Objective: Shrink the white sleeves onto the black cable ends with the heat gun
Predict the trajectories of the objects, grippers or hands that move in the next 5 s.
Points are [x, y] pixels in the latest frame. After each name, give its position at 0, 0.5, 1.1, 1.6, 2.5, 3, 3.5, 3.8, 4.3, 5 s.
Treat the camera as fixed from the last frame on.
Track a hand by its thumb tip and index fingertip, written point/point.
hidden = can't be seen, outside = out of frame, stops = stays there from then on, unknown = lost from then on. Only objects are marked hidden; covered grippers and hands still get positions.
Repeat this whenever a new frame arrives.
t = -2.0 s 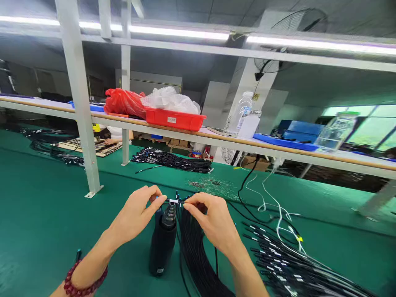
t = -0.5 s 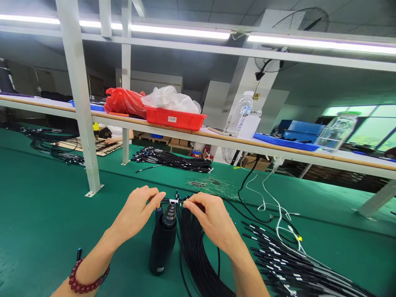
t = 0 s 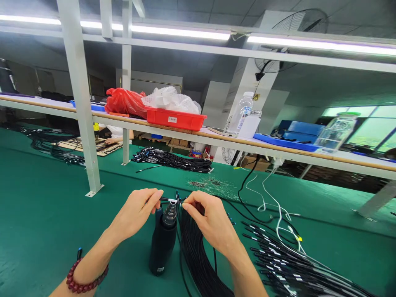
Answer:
black cable with white sleeve: [173, 200] [173, 200] [173, 201] [172, 201] [203, 244] hidden hidden hidden hidden hidden
black cable with white sleeve: hidden hidden hidden hidden hidden hidden hidden [172, 229] [177, 211] [175, 201]
right hand: [185, 202]/[185, 212] [186, 201]/[183, 210] [186, 204]/[185, 214] [185, 203]/[183, 217] [205, 245]/[203, 243] [209, 240]/[205, 237] [200, 252]/[191, 233] [187, 228]/[190, 242] [187, 209]/[192, 221] [183, 200]/[188, 209]

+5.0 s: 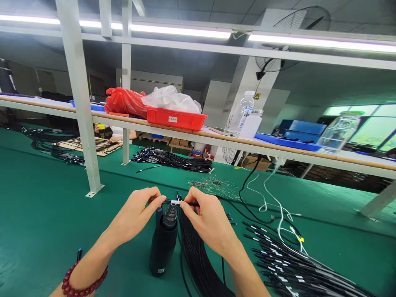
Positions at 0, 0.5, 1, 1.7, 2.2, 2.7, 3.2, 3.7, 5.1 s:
left hand: [166, 194]/[157, 210] [166, 196]/[161, 204] [166, 193]/[154, 208] [165, 191]/[156, 207] [164, 190]/[154, 209] [165, 192]/[155, 207] [166, 193]/[161, 201] [164, 193]/[159, 203] [164, 192]/[157, 206]

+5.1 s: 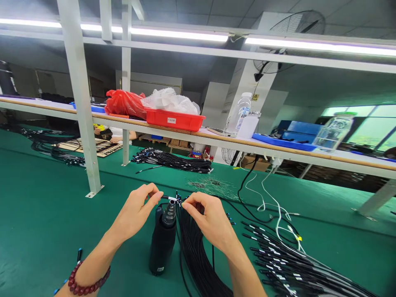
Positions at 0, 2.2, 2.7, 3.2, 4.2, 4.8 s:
black cable with white sleeve: hidden hidden hidden [171, 285] [177, 231] [176, 200]
right hand: [184, 201]/[186, 213] [210, 236]/[207, 232] [223, 235]/[217, 229] outside/[163, 283] [191, 228]/[190, 238] [184, 199]/[189, 208]

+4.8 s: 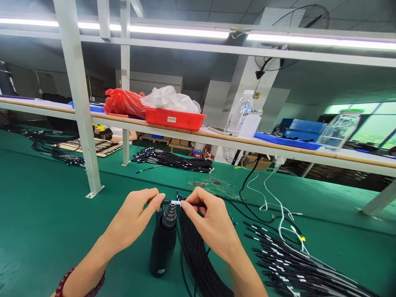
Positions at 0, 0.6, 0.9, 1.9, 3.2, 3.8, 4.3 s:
left hand: [165, 192]/[153, 211] [166, 194]/[155, 208] [166, 198]/[161, 204] [164, 191]/[153, 210] [164, 190]/[153, 207] [162, 189]/[157, 210] [164, 191]/[154, 210]
right hand: [184, 200]/[190, 210] [182, 200]/[186, 207] [186, 201]/[182, 206] [187, 201]/[183, 207] [186, 200]/[184, 212] [187, 206]/[185, 211] [186, 202]/[187, 214]

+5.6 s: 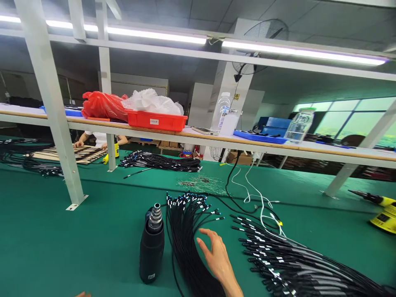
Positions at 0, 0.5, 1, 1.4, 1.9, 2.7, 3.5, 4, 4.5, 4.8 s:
black cable with white sleeve: hidden hidden [158, 279] [157, 229] [158, 205] [157, 203] stops

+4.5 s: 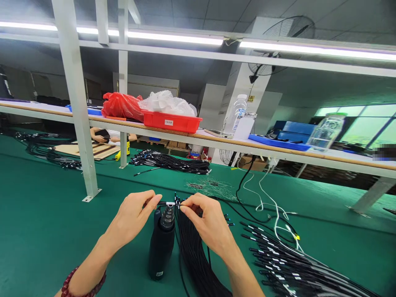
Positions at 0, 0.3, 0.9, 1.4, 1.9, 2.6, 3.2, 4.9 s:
left hand: [162, 194]/[150, 211] [163, 195]/[152, 210] [163, 197]/[156, 208] [162, 197]/[156, 205] [161, 194]/[152, 214] [161, 194]/[151, 213] [163, 196]/[159, 205] unknown
right hand: [183, 205]/[180, 211] [183, 205]/[180, 211] [183, 205]/[182, 210] [182, 205]/[182, 211] [183, 203]/[180, 215] [182, 205]/[178, 216] [183, 205]/[183, 212] outside/[167, 282]

